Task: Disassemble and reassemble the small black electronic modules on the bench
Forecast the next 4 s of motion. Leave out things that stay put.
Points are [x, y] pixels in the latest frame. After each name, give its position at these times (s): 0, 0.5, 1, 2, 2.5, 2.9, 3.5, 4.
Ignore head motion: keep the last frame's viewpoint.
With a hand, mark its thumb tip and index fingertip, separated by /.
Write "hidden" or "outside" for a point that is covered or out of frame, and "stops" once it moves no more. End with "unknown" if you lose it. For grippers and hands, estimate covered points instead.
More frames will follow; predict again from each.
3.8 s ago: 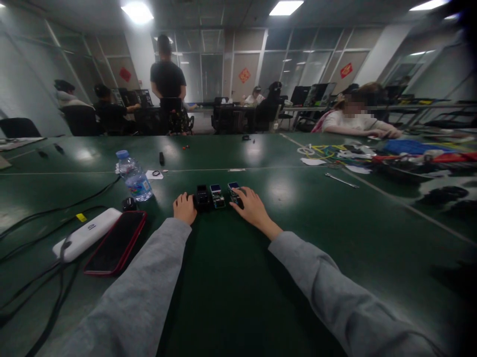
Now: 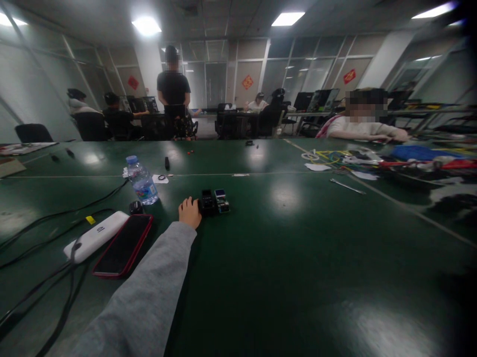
black module casing: hidden hidden [362, 246] [222, 238] stops
black module casing: [208, 202] [208, 202] [208, 202] [208, 202] [208, 202] [208, 202] [219, 204] [219, 205]
circuit board module with small screen: [222, 201] [222, 201] [222, 201] [222, 200] [230, 203] [237, 200] [238, 200] [241, 199]
left hand: [196, 211]/[197, 200] [196, 212]/[197, 200] [196, 211]/[197, 200] [197, 212]/[198, 200] [197, 211]/[197, 200] [197, 212]/[199, 201] [212, 210]/[212, 203] [217, 211]/[211, 201]

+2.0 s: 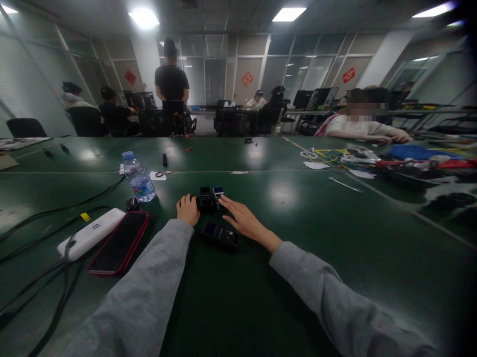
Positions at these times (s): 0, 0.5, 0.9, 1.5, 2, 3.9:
black module casing: [206, 200] [206, 200] [206, 200] [216, 201] [217, 202] [225, 202]
circuit board module with small screen: [220, 197] [228, 201] [234, 197] [236, 198] [239, 197] hidden
left hand: [194, 209]/[196, 198] [194, 209]/[195, 198] [195, 209]/[197, 198] [210, 208]/[210, 200] [214, 209]/[209, 198] [217, 215]/[216, 206]
right hand: [225, 215]/[219, 201] [230, 214]/[228, 198] [238, 208]/[237, 197] [234, 207]/[237, 200] [236, 206]/[240, 200] [278, 210]/[277, 197]

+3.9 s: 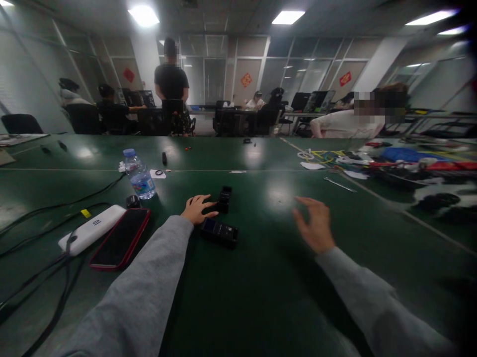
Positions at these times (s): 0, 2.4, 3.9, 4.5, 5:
black module casing: hidden hidden [230, 230] [245, 210] [243, 196]
left hand: [217, 212]/[216, 204] [214, 207]/[216, 205] [213, 208]/[226, 197] [206, 206]/[217, 195] [210, 206]/[222, 194]

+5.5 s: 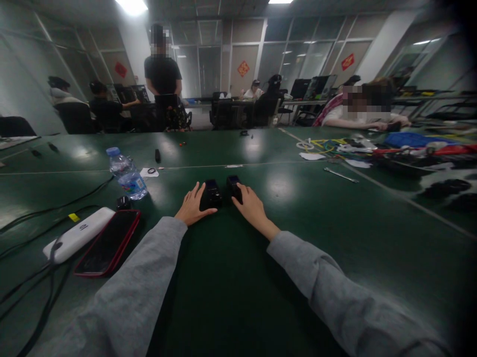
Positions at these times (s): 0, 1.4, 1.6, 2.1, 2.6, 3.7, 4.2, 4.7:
black module casing: [235, 189] [249, 187] stops
left hand: [215, 210]/[205, 183] [216, 207]/[210, 183] [215, 207]/[210, 182] [215, 207]/[210, 183] [215, 207]/[210, 183] [221, 202]/[210, 182] [221, 204]/[214, 186] [222, 204]/[215, 186]
right hand: [235, 198]/[238, 185] [248, 194]/[252, 180] [247, 194]/[253, 181] [252, 194]/[257, 179] [230, 207]/[225, 198] stops

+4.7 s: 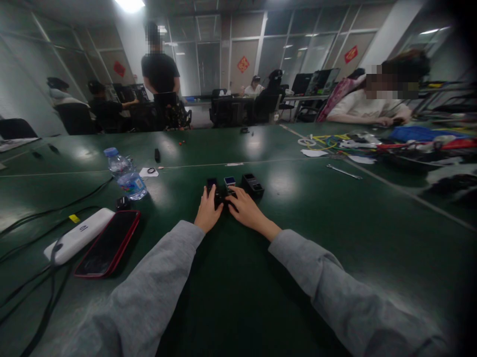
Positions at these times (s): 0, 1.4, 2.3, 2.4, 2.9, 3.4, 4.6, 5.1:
black module casing: [213, 191] [202, 196] [196, 192] stops
left hand: [222, 204]/[214, 185] [208, 203]/[206, 189] [211, 208]/[213, 196] [212, 209]/[216, 199] [212, 208]/[217, 198] [211, 208]/[217, 196] [192, 196]/[194, 188] [197, 196]/[196, 189]
right hand: [231, 206]/[225, 200] [231, 205]/[224, 192] [230, 203]/[225, 191] [230, 203]/[225, 191] [231, 203]/[225, 192] [230, 204]/[225, 193] [246, 191]/[247, 179] [245, 192]/[247, 180]

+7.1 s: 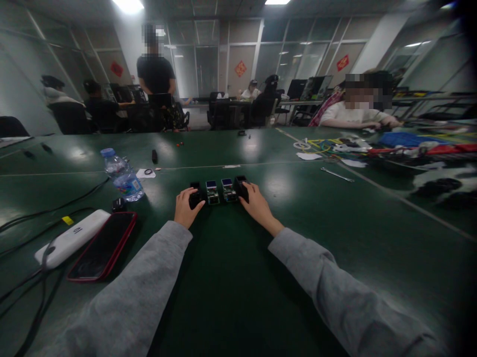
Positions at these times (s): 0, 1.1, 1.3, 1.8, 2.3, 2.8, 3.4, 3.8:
right hand: [242, 197]/[244, 183] [243, 195]/[246, 182] [243, 194]/[246, 181] [242, 195]/[245, 182] [243, 194]/[246, 181] [242, 195]/[245, 183] [242, 193]/[246, 182] [250, 188]/[250, 179]

